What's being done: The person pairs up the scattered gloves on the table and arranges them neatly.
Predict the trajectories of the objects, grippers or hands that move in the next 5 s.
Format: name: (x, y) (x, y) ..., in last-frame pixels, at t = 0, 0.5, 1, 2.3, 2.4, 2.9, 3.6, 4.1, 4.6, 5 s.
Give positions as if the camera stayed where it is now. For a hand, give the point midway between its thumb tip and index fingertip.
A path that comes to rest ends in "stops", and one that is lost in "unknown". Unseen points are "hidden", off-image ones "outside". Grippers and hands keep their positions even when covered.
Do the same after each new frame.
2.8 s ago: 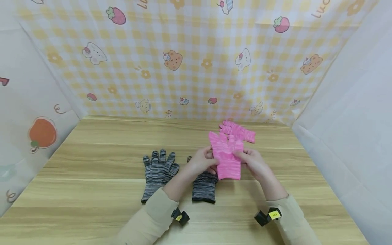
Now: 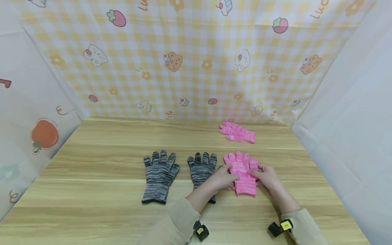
left hand: (234, 173) (235, 177) (236, 178) (236, 192) (235, 193) (233, 196) (241, 180) (234, 153) (228, 137) (220, 129)
right hand: (247, 169) (251, 170) (252, 170) (247, 171) (247, 172) (247, 171) (250, 164) (258, 150) (260, 137) (260, 133)

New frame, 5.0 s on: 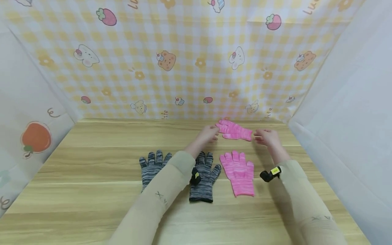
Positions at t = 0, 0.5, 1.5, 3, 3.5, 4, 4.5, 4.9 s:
left hand: (216, 128) (215, 124) (214, 122) (220, 127) (221, 126) (222, 127) (224, 129) (227, 129)
right hand: (256, 131) (255, 129) (248, 127) (243, 130) (244, 128) (245, 128) (246, 130) (248, 133)

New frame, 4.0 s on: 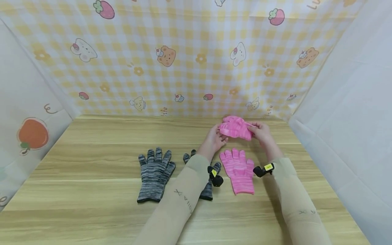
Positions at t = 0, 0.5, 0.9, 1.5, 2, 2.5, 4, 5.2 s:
pink knit glove: (235, 127) (235, 129) (236, 130) (236, 135) (236, 136) (235, 137) (230, 140) (235, 140)
left hand: (222, 125) (224, 127) (227, 127) (225, 130) (226, 133) (224, 132) (223, 134) (225, 130)
right hand: (246, 126) (247, 128) (249, 131) (248, 136) (247, 137) (245, 139) (240, 138) (236, 139)

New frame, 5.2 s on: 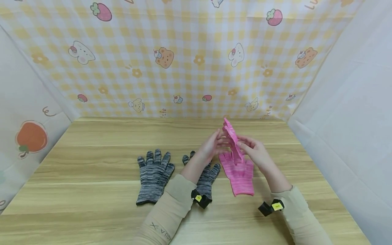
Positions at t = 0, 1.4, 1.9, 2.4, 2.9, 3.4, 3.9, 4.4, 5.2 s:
pink knit glove: (233, 141) (238, 145) (241, 146) (242, 146) (244, 149) (244, 156) (242, 163) (241, 169) (240, 171)
left hand: (224, 131) (229, 134) (226, 136) (228, 141) (234, 145) (234, 148) (231, 153) (231, 158) (228, 159)
right hand: (235, 140) (239, 145) (245, 144) (249, 144) (250, 149) (250, 152) (248, 155) (247, 160) (245, 162)

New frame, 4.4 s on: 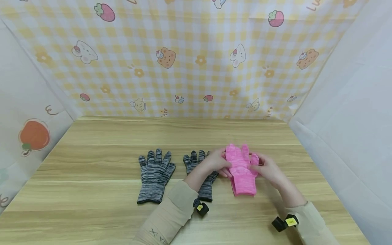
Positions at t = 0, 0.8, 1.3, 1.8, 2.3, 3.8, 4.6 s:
left hand: (232, 158) (228, 159) (226, 159) (227, 160) (223, 156) (223, 159) (232, 163)
right hand: (247, 160) (245, 163) (245, 162) (245, 162) (252, 161) (247, 168) (247, 161)

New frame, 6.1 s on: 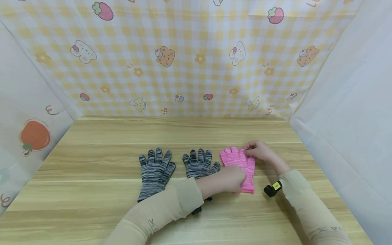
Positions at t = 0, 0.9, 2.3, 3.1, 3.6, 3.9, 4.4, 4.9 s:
left hand: (235, 190) (234, 191) (235, 190) (234, 191) (235, 191) (234, 191) (237, 185) (224, 173)
right hand: (243, 153) (236, 149) (239, 150) (250, 160) (248, 160) (249, 160) (249, 158) (246, 168)

